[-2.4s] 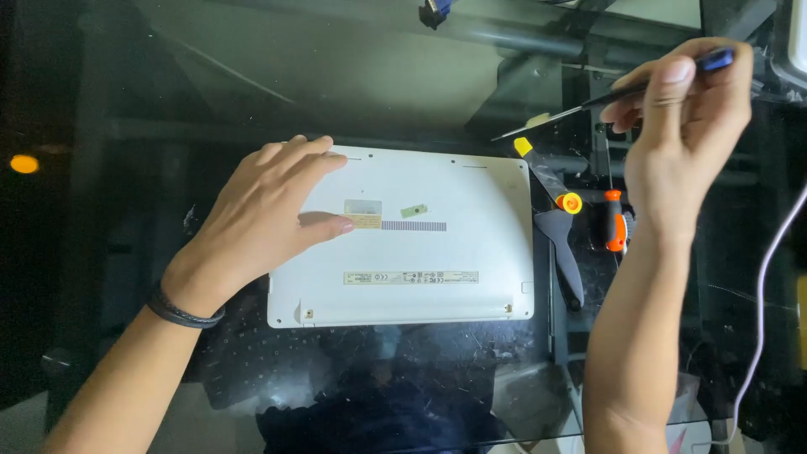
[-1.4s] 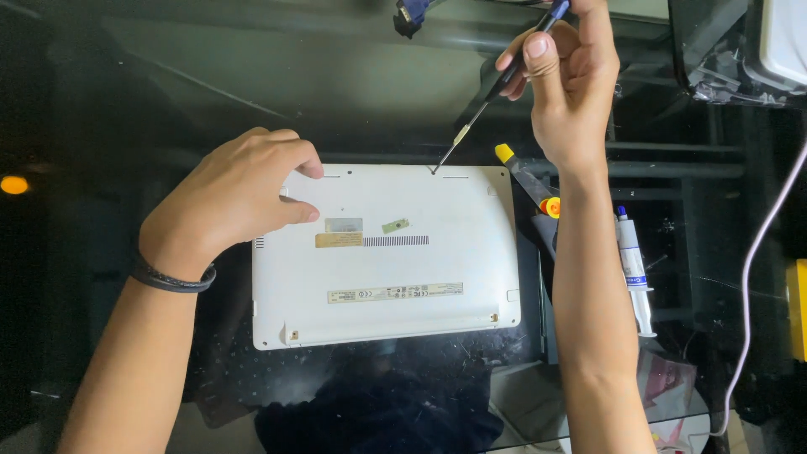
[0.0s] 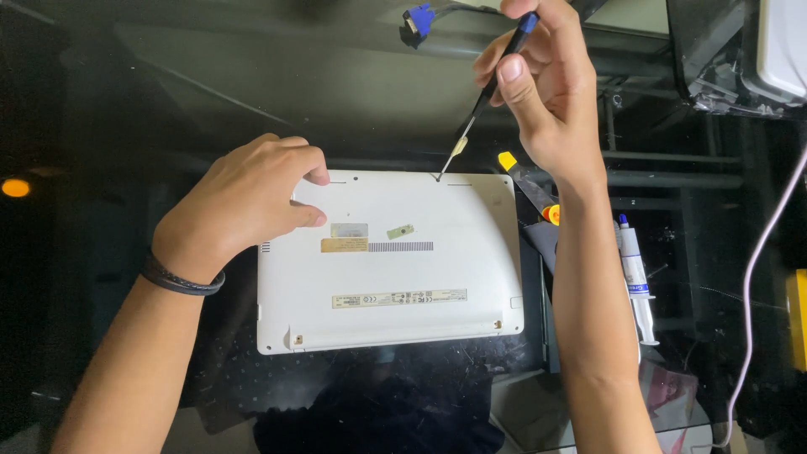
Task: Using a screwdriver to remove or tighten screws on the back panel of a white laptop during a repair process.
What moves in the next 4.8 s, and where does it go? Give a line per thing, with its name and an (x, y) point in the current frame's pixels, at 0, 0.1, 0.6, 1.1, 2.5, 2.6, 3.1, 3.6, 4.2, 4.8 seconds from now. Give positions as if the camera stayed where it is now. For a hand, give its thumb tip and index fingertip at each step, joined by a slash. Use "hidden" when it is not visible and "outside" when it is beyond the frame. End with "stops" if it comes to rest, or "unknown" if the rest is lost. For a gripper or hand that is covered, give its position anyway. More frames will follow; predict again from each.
right hand: (506, 64)/(507, 16) (486, 73)/(513, 17) (492, 67)/outside (502, 69)/(520, 7) (502, 70)/outside (510, 66)/outside (503, 83)/(531, 2) (519, 62)/(533, 5) (505, 73)/(541, 58) (530, 59)/(525, 14)

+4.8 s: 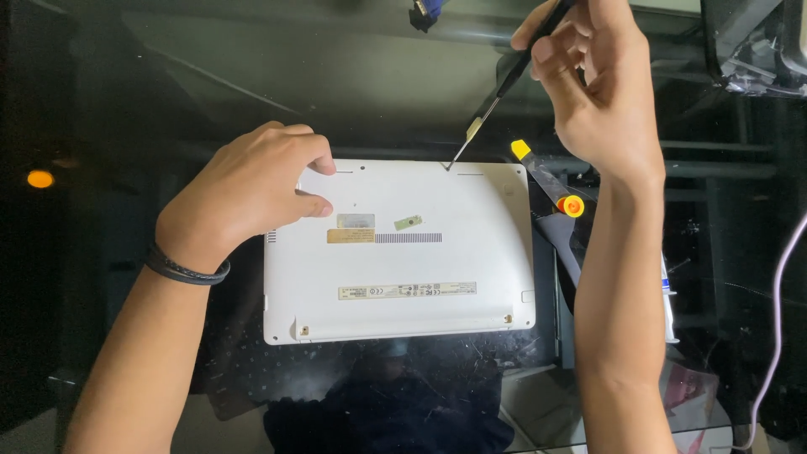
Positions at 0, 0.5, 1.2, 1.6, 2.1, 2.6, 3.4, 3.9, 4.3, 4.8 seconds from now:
black precision screwdriver with blue cap: (511, 78) (511, 78) (520, 82) (517, 84) (518, 81) (517, 81) (530, 85) (527, 82) (519, 90) (484, 131)
left hand: (323, 209)/(323, 179) (323, 209)/(321, 179) (324, 206)/(322, 178) (324, 207)/(322, 177) (326, 208)/(322, 179) (327, 209)/(323, 177) (325, 206)/(323, 178) (389, 204)/(389, 153) (385, 165)/(374, 174) (434, 202)/(416, 181)
right hand: (544, 39)/outside (528, 45)/outside (521, 47)/outside (509, 56)/(537, 26) (513, 57)/outside (518, 44)/outside (540, 63)/(557, 8) (549, 52)/(564, 18) (545, 60)/(566, 20) (497, 108)/(523, 46)

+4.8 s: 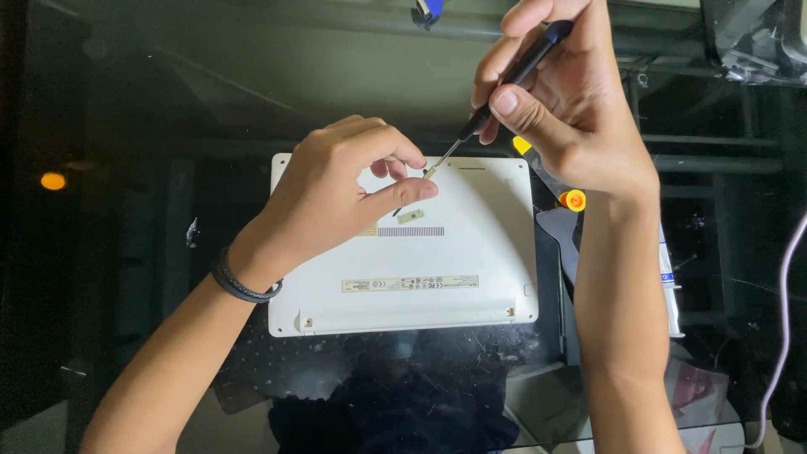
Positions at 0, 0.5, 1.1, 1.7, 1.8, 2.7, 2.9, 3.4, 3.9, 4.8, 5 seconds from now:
black precision screwdriver with blue cap: (482, 119) (615, 81) (612, 95) (583, 96) (585, 93) (566, 93) (563, 92) (566, 95) (561, 95) (555, 94) (563, 97)
white laptop: (402, 245) (401, 249) (389, 254) (371, 262) stops
tiny dark screw: (520, 165) (520, 165) (520, 165) (493, 172) (494, 172) (480, 171) stops
left hand: (434, 192)/(416, 172) (372, 230)/(378, 178) (350, 238)/(361, 169) (331, 249)/(354, 185) (333, 247)/(355, 176) (335, 248)/(358, 176) (336, 247)/(358, 177) (336, 250)/(355, 175) (374, 252)/(386, 177) (408, 256)/(427, 186) (409, 255)/(428, 186)
right hand: (493, 95)/(519, 34) (635, 48)/(637, 53) (626, 67)/(655, 42) (594, 63)/(628, 31) (596, 59)/(631, 32) (570, 55)/(611, 8) (570, 55)/(606, 6) (565, 51)/(601, 6) (560, 53)/(592, 9) (572, 57)/(583, 9) (565, 56)/(595, 8)

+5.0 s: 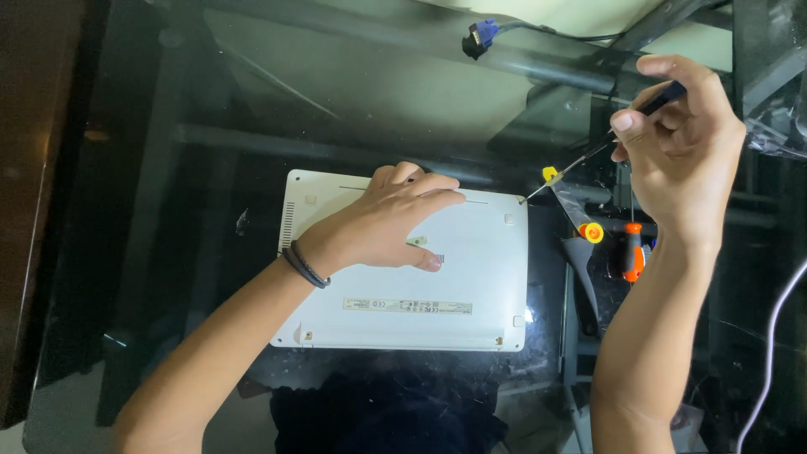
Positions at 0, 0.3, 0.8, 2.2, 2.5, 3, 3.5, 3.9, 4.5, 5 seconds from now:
right hand: (613, 108)/(644, 71) (627, 111)/(639, 68) (627, 117)/(650, 72) (628, 128)/(654, 71) (646, 115)/(650, 75) (631, 114)/(654, 71) (631, 106)/(655, 77) (616, 122)/(652, 78) (641, 116)/(657, 82) (642, 114)/(658, 83)

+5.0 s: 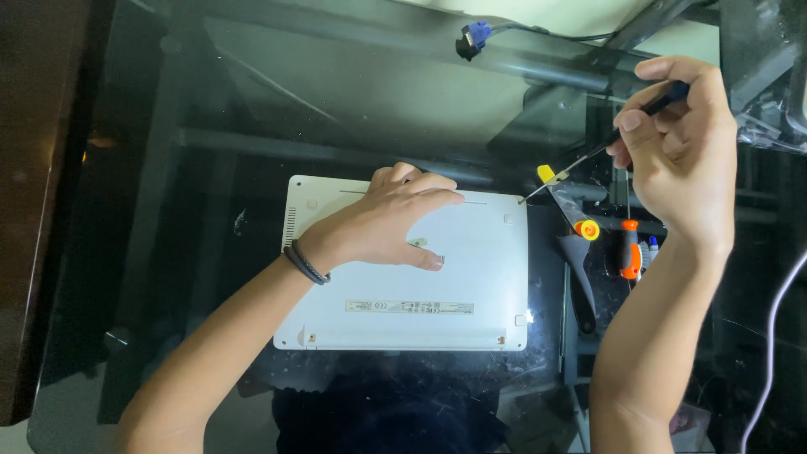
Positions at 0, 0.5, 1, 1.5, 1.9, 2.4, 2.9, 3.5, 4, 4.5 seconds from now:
black precision screwdriver with blue cap: (607, 144) (604, 144) (603, 146) (604, 148) (615, 148) (574, 144) (525, 156) (456, 149) (430, 124) (395, 98)
tiny dark screw: (520, 203) (521, 203) (520, 203) (521, 203) (522, 203) (461, 201) hidden hidden hidden hidden
left hand: (441, 267)/(461, 202) (441, 266)/(462, 204) (442, 266)/(461, 202) (442, 265)/(461, 203) (442, 263)/(461, 203) (456, 208)/(445, 214) (470, 196)/(453, 198) (360, 158)/(363, 172) (369, 172)/(377, 177) (388, 108)/(405, 112)
right hand: (631, 108)/(645, 77) (627, 114)/(641, 77) (609, 123)/(643, 86) (620, 122)/(641, 85) (638, 119)/(661, 89) (603, 111)/(633, 80) (543, 130)/(563, 100) (485, 128)/(503, 90) (445, 97)/(458, 57) (397, 67)/(418, 25)

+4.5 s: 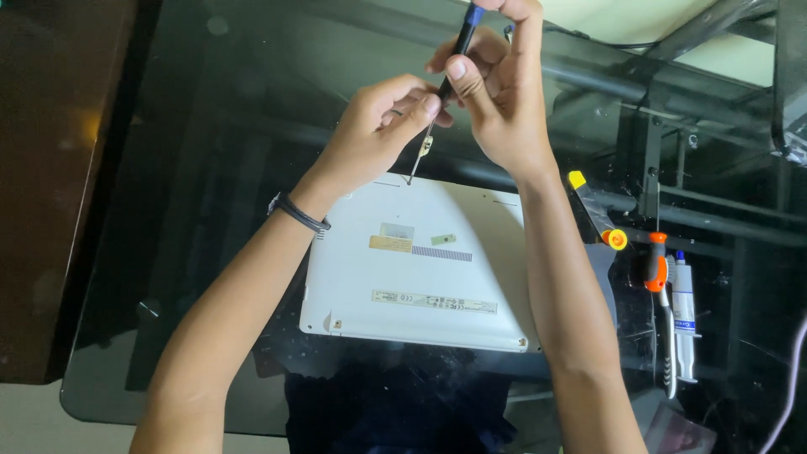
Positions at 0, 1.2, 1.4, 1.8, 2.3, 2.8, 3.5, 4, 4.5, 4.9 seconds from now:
black precision screwdriver with blue cap: (445, 91) (450, 90) (445, 88) (439, 89) (441, 86) (440, 88) (443, 87) (444, 85) (469, 79) (511, 59)
tiny dark screw: (410, 183) (410, 183) (410, 183) (410, 183) (410, 183) (410, 182) (411, 183) (409, 182) (415, 179) (430, 161)
left hand: (436, 101)/(450, 105) (449, 101)/(444, 98) (453, 101)/(437, 97) (447, 102)/(442, 94) (443, 96)/(447, 99) (447, 103)/(430, 96) (446, 97)/(441, 93) (445, 99)/(440, 101) (427, 97)/(442, 93) (427, 168)/(421, 163)
right hand: (452, 59)/(479, 18) (475, 56)/outside (444, 66)/(467, 1) (437, 67)/(460, 3) (453, 56)/outside (440, 68)/(464, 1) (446, 68)/outside (456, 60)/outside (489, 47)/outside (547, 19)/outside

